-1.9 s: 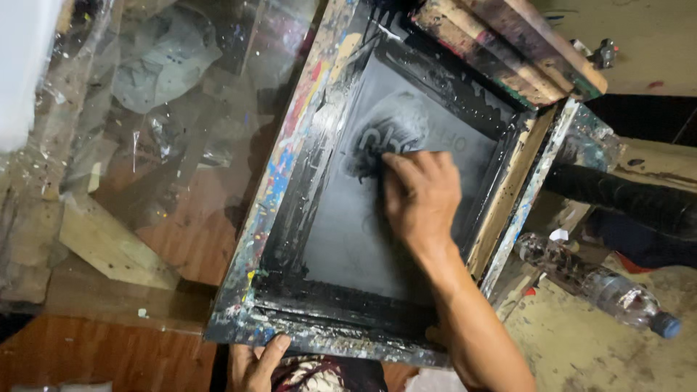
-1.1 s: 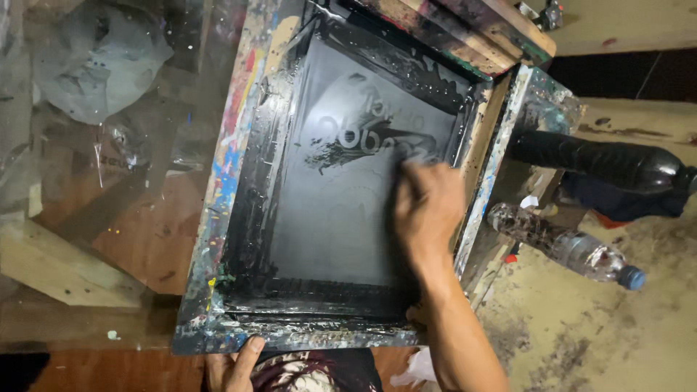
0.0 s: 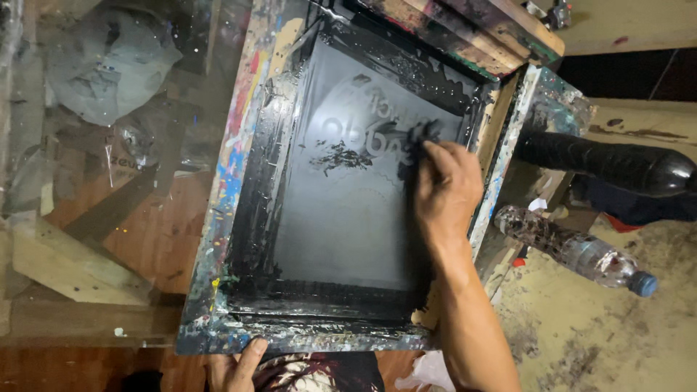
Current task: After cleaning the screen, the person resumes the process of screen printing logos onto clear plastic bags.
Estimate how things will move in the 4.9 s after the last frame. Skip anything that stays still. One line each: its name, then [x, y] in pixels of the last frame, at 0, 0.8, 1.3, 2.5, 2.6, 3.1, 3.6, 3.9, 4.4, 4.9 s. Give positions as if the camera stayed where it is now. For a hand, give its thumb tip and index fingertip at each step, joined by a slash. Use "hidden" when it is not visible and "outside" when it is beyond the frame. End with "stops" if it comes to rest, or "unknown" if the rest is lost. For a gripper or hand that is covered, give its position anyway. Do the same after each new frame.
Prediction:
small ink-blackened rag: [420, 142] [350, 121] [365, 108] [344, 132] [363, 97] [311, 143] [360, 118] [349, 121] [544, 233] [545, 295]
left hand: [261, 351]/[222, 324] [259, 350]/[234, 327] [265, 344]/[232, 307] [270, 346]/[233, 305] [268, 344]/[232, 302] [268, 348]/[232, 306] [267, 345]/[249, 306] [263, 346]/[235, 304] [246, 336]/[220, 309] [222, 333]/[199, 300]
right hand: [430, 162]/[430, 150] [360, 139]/[350, 148] [376, 118]/[376, 128] [358, 142]/[351, 134] [371, 109]/[364, 100] [319, 151]/[313, 147] [371, 124]/[367, 124] [358, 124]/[355, 126] [544, 233]/[549, 221] [536, 303]/[549, 284]

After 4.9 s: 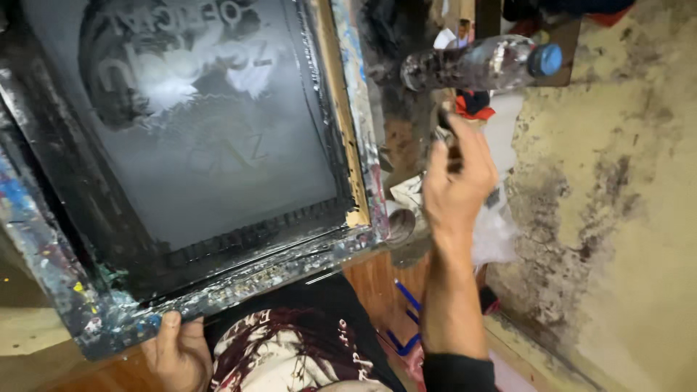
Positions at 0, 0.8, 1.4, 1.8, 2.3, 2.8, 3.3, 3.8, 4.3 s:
paint-splattered screen printing frame: [196, 109] [200, 129] [181, 127] [181, 116] [181, 131] [170, 121] stops
small ink-blackened rag: [449, 136] [432, 203] [414, 141] hidden hidden hidden hidden hidden hidden
wooden squeegee: outside outside outside outside outside [251, 242] [204, 156] [182, 133] [233, 209]
left hand: [174, 323]/[144, 306] [190, 304]/[205, 297] [186, 301]/[181, 349] [194, 297]/[196, 331] [188, 306]/[202, 335] [208, 297]/[223, 292] [204, 300]/[216, 295] [204, 300]/[214, 294] [204, 289]/[211, 285]
right hand: [445, 149]/[447, 122] [428, 210]/[435, 205] [404, 149]/[419, 123] outside outside [273, 250]/[244, 233] [231, 170]/[201, 142] [230, 156]/[178, 124] [259, 225]/[222, 197]

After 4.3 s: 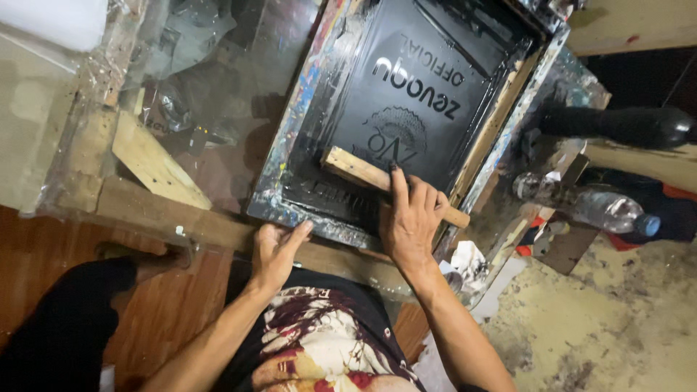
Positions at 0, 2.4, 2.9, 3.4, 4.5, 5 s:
paint-splattered screen printing frame: [414, 107] [536, 77] [524, 44] hidden [410, 108] [420, 108]
wooden squeegee: [394, 186] outside hidden hidden [491, 24] [402, 213]
clear plastic bag with logo: hidden [395, 145] [312, 117] [93, 72] outside hidden
left hand: [312, 230]/[306, 232] [315, 205]/[317, 193] [139, 168]/[136, 146] outside [310, 255]/[288, 250] [302, 244]/[285, 223]
right hand: [389, 210]/[398, 174] outside outside/[655, 176] unknown

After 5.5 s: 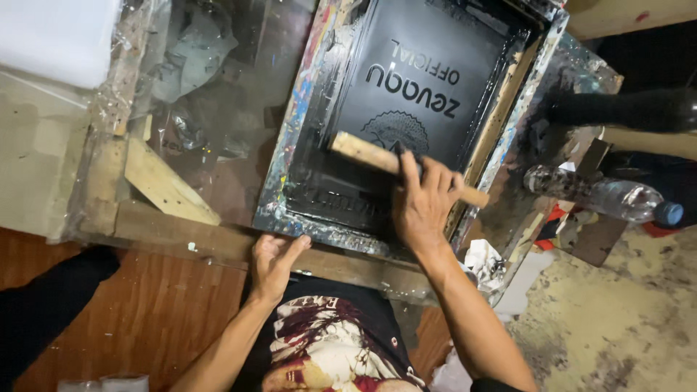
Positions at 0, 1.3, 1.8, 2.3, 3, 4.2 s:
paint-splattered screen printing frame: [412, 111] [492, 82] hidden hidden [428, 117] [410, 110]
wooden squeegee: [408, 169] outside hidden hidden [446, 245] [399, 199]
clear plastic bag with logo: hidden [379, 181] [384, 159] [308, 153] [176, 174] hidden
left hand: [307, 247]/[296, 238] [309, 238]/[280, 192] [296, 220]/[294, 207] [174, 185]/[158, 179] [332, 303]/[313, 272] [308, 244]/[297, 230]
right hand: [400, 191]/[407, 158] [688, 249]/[670, 267] unknown

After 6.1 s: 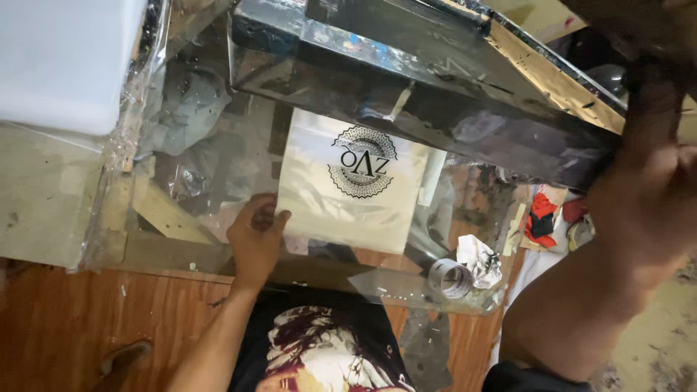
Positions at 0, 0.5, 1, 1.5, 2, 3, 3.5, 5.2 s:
paint-splattered screen printing frame: [441, 71] [434, 70] [435, 65] [395, 110] [370, 131] [372, 131] [372, 131] [453, 71]
wooden squeegee: [643, 33] [618, 27] [626, 22] [474, 205] [411, 88] [374, 205] [397, 63] [612, 12]
clear plastic bag with logo: [359, 158] [358, 161] [306, 157] [156, 176] [104, 292] stops
left hand: [286, 218]/[281, 210] [294, 222]/[291, 211] [195, 196]/[168, 186] [220, 270]/[190, 234] [310, 282]/[289, 270] [305, 258]/[294, 253] [307, 261]/[307, 266] [253, 206]/[250, 204]
right hand: [667, 79]/[618, 116] [637, 87]/[642, 68] [630, 97]/[650, 79] [497, 220]/[519, 211] [411, 109]/[410, 86] [367, 221]/[362, 201] [386, 89]/[389, 47] [573, 122]/[635, 112]

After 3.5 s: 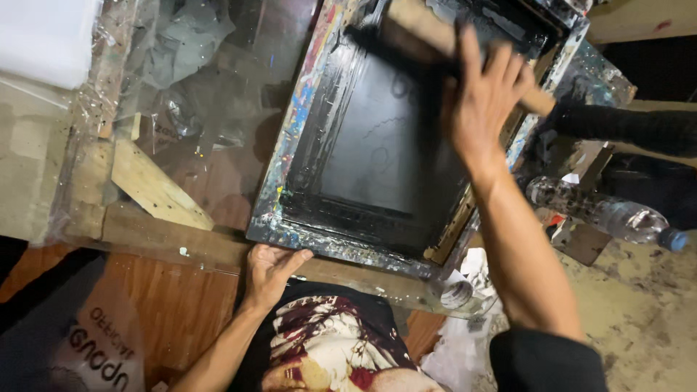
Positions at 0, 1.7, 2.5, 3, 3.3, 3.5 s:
paint-splattered screen printing frame: [408, 125] [546, 93] [441, 134] [410, 124] [419, 130] [419, 130]
wooden squeegee: [470, 57] outside [468, 265] [497, 19] [435, 150] [404, 221]
clear plastic bag with logo: hidden [384, 185] [171, 184] hidden hidden hidden
left hand: [311, 260]/[310, 264] [266, 214]/[263, 212] [332, 316]/[308, 287] [318, 276]/[289, 271] [308, 270]/[297, 254] [308, 257]/[302, 247]
right hand: [446, 86]/[467, 33] outside [480, 300]/[490, 266] [489, 62]/outside [434, 174]/[429, 138] [403, 239]/[395, 211]

